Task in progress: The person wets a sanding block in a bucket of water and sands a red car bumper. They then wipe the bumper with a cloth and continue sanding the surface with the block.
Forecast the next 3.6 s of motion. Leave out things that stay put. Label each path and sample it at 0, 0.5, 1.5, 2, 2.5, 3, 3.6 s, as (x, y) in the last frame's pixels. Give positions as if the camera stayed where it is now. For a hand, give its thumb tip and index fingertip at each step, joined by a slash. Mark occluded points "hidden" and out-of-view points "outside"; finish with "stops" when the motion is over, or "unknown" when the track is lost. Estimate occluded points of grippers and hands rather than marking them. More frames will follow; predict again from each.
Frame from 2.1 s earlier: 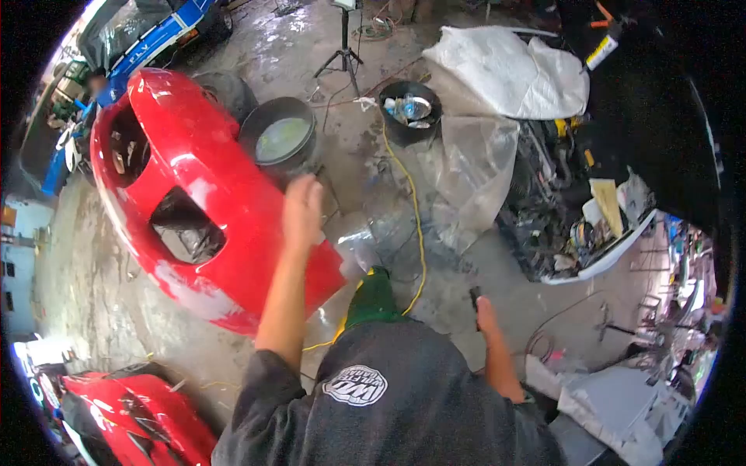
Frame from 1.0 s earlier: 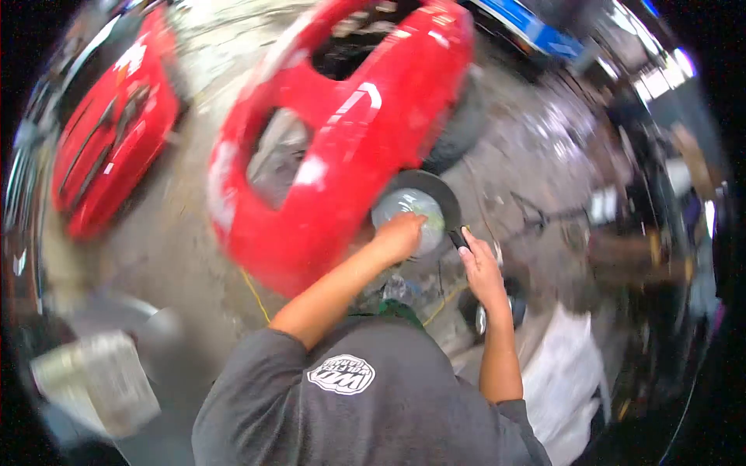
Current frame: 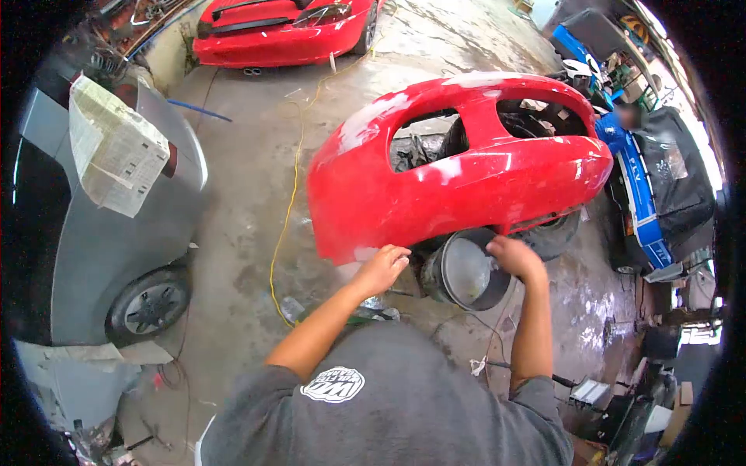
black sanding block: (347, 230) (277, 197) (234, 129) (278, 105) (279, 92) (273, 122) (326, 147)
left hand: (406, 260)/(406, 253) (262, 219)/(254, 187) (231, 134)/(235, 136) (271, 113)/(276, 114) (266, 95)/(278, 97) (271, 114)/(279, 119) (348, 107)/(354, 119)
right hand: (489, 245)/(492, 248) (288, 172)/(267, 182) (232, 134)/(244, 121) (279, 103)/(290, 103) (278, 92)/(291, 95) (268, 123)/(286, 122) (315, 146)/(322, 158)

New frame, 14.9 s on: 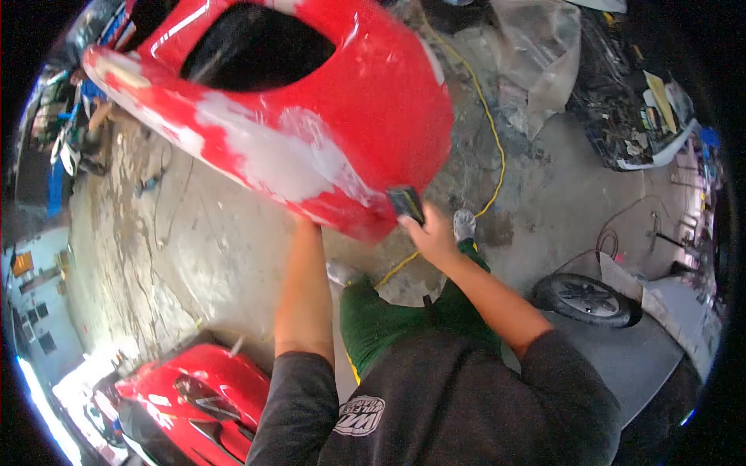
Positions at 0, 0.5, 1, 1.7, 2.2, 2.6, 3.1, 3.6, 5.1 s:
black sanding block: (407, 205) (522, 287) (581, 217) (615, 170) (599, 173) (608, 137) (611, 199) (619, 192) (610, 199)
right hand: (404, 218)/(417, 212) (520, 287)/(522, 289) (579, 217)/(577, 223) (611, 168)/(613, 173) (598, 175)/(600, 179) (607, 138)/(610, 141) (611, 207)/(615, 204) (618, 197)/(622, 196) (610, 207)/(614, 207)

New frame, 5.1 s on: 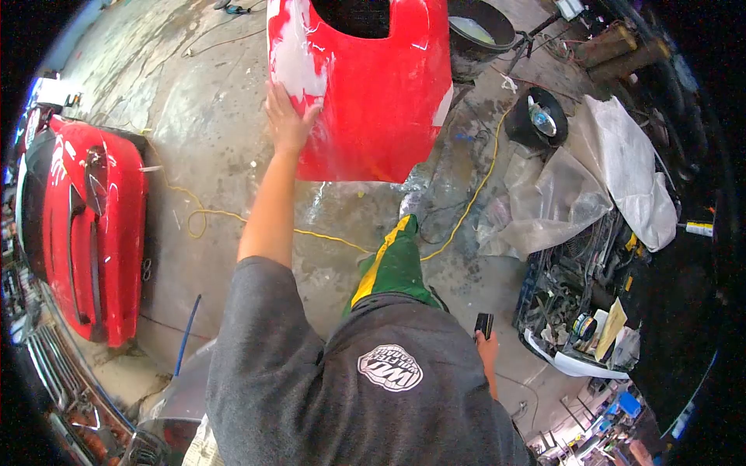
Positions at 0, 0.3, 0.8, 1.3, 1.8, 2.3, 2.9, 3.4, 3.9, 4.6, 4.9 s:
black sanding block: (484, 326) (476, 327) (471, 317) (423, 243) (311, 143) (318, 141) (382, 274) (329, 62) (339, 53) (321, 88) (321, 105)
left hand: (320, 106)/(275, 82) (311, 105)/(266, 73) (303, 41)/(266, 18) (316, 130)/(288, 101) (277, 108)/(269, 71) (283, 156)/(276, 112) (262, 128)/(261, 117) (270, 60)/(290, 63) (287, 62)/(306, 67) (295, 66)/(307, 63) (294, 66)/(306, 64)
right hand: (478, 331)/(481, 336) (471, 332)/(475, 335) (465, 319)/(470, 322) (416, 246)/(426, 250) (301, 147)/(314, 152) (307, 145)/(317, 148) (372, 268)/(379, 273) (317, 72)/(337, 71) (321, 63)/(338, 65) (310, 93)/(324, 93) (315, 104)/(330, 103)

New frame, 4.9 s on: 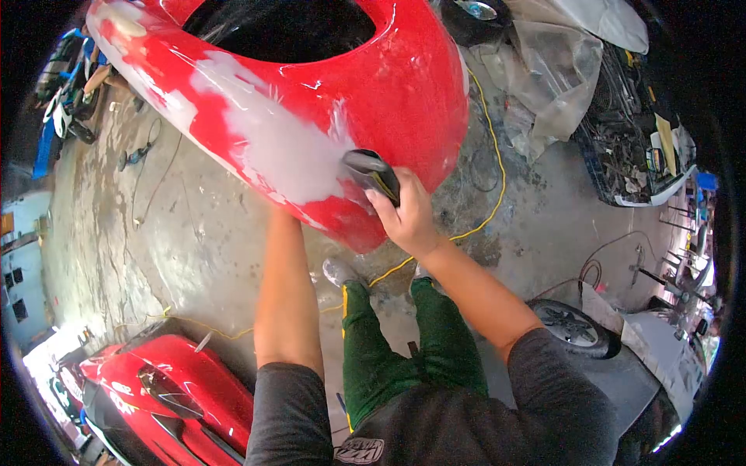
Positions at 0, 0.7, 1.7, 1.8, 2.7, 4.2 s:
black sanding block: (373, 176) (376, 174) (320, 66) (344, 128) (346, 137) (534, 269)
left hand: (260, 153)/(267, 139) (260, 158)/(268, 145) (264, 151)/(271, 139) (260, 151)/(268, 139) (267, 150)/(274, 138) (265, 112)/(190, 145)
right hand: (364, 182)/(381, 164) (372, 185)/(386, 172) (323, 108)/(349, 91) (335, 152)/(356, 134) (339, 159)/(364, 144) (527, 277)/(529, 271)

